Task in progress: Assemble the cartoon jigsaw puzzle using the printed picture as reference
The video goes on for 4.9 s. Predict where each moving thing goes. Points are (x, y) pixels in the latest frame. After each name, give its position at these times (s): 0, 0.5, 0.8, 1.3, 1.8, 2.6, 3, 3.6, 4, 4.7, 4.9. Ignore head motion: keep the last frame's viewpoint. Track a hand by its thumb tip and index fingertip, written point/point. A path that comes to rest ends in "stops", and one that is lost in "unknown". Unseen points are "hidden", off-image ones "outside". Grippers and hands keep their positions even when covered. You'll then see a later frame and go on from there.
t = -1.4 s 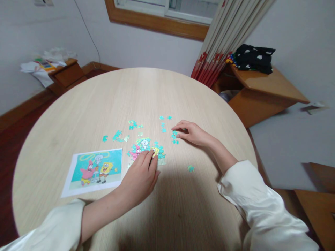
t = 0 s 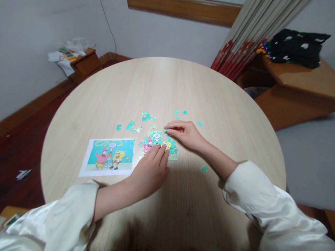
turquoise jigsaw piece: (166, 130) (163, 136) (163, 137) (176, 136) (174, 138) (186, 148) (190, 148) stops
right hand: (165, 132)/(163, 132) (165, 134)/(160, 135) (164, 136)/(159, 138) (175, 137)/(175, 134) (170, 138)/(172, 138) (186, 149)/(188, 146) (188, 149)/(195, 147) (199, 125)/(197, 125) (190, 140)/(189, 142) (208, 168)/(206, 168) (203, 163)/(204, 167)

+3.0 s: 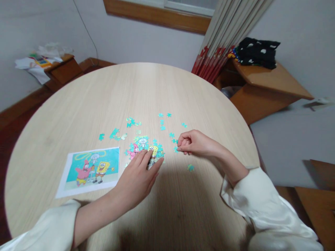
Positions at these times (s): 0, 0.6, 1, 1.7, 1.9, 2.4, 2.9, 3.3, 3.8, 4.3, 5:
turquoise jigsaw piece with yellow markings: (191, 167) (191, 167) (191, 167) (191, 166) (187, 163) (149, 136) (149, 141) (149, 136) (151, 136) (151, 137) (153, 134)
right hand: (174, 151)/(180, 149) (183, 127)/(181, 126) (176, 142)/(175, 144) (194, 167)/(193, 167) (189, 163)/(190, 166) (149, 134)/(141, 137) (149, 140)/(148, 142) (149, 135)/(148, 136) (151, 134)/(149, 137) (152, 135)/(150, 137) (155, 132)/(151, 134)

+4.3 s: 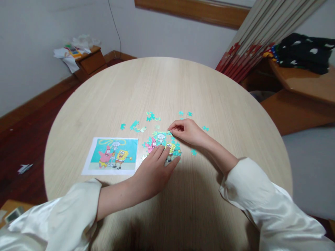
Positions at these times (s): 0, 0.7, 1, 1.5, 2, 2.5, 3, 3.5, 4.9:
turquoise jigsaw piece with yellow markings: (170, 133) (172, 131) (171, 130) (159, 136) (157, 136) (158, 137) (160, 133) (166, 129) (167, 127)
left hand: (169, 167)/(177, 158) (169, 167)/(178, 158) (169, 168)/(179, 159) (173, 175)/(182, 166) (174, 175)/(182, 166) (174, 175)/(182, 165) (173, 175)/(182, 165) (173, 174)/(183, 165) (137, 133)/(143, 134)
right hand: (171, 131)/(167, 133) (174, 129)/(168, 131) (172, 127)/(168, 129) (160, 134)/(158, 136) (160, 135)/(156, 137) (160, 135)/(157, 138) (162, 130)/(159, 132) (170, 127)/(165, 128) (170, 126)/(166, 128)

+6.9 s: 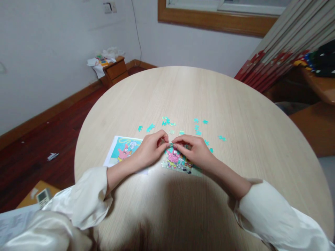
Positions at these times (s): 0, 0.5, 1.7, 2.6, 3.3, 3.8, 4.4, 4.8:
turquoise jigsaw piece: (171, 145) (173, 143) (173, 141) (165, 139) stops
left hand: (169, 144)/(166, 145) (168, 143)/(169, 142) (170, 146)/(170, 143) (167, 144)/(165, 137) (166, 145)/(165, 139) (170, 143)/(168, 147) (194, 203)/(178, 210) (193, 196)/(185, 199)
right hand: (173, 145)/(170, 146) (173, 143)/(173, 142) (174, 141)/(174, 138) (175, 140)/(173, 138) (175, 140)/(172, 139) (176, 138)/(175, 138) (177, 143)/(167, 141) (172, 149)/(162, 144)

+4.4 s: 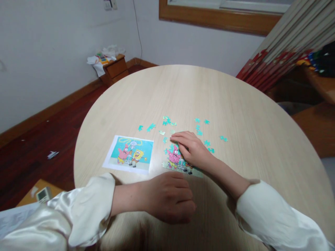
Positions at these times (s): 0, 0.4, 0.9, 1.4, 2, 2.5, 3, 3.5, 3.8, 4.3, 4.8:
left hand: (196, 204)/(179, 211) (194, 197)/(185, 200) (192, 190)/(190, 178) (191, 193)/(192, 170) (191, 194)/(192, 171) (190, 188)/(192, 169) (166, 146)/(167, 139) (167, 150)/(167, 144) stops
right hand: (178, 142)/(167, 141) (173, 149)/(162, 144) (174, 148)/(163, 143) (175, 147)/(164, 143) (175, 147)/(164, 143) (180, 140)/(169, 135) (182, 139)/(172, 134) (180, 140)/(169, 135) (180, 141)/(169, 135) (182, 138)/(172, 132) (182, 137)/(172, 133)

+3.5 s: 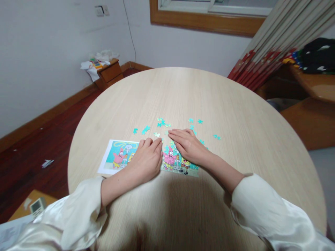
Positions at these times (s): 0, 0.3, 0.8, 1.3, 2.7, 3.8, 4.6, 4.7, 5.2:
turquoise and pale yellow jigsaw piece: (168, 125) (168, 125) (168, 125) (168, 125) (168, 125) (168, 125) (169, 126) (169, 126) (183, 128)
left hand: (162, 152)/(162, 145) (162, 152)/(162, 145) (162, 152)/(161, 147) (163, 152)/(162, 148) (159, 152)/(161, 146) (165, 152)/(161, 157) (167, 159)/(164, 165) (169, 162)/(165, 167) (172, 166)/(169, 173)
right hand: (174, 141)/(164, 136) (174, 142)/(164, 137) (177, 139)/(166, 134) (176, 138)/(166, 134) (175, 139)/(166, 135) (215, 134)/(207, 134) (169, 125)/(167, 128) (170, 125)/(167, 128) (185, 125)/(179, 129)

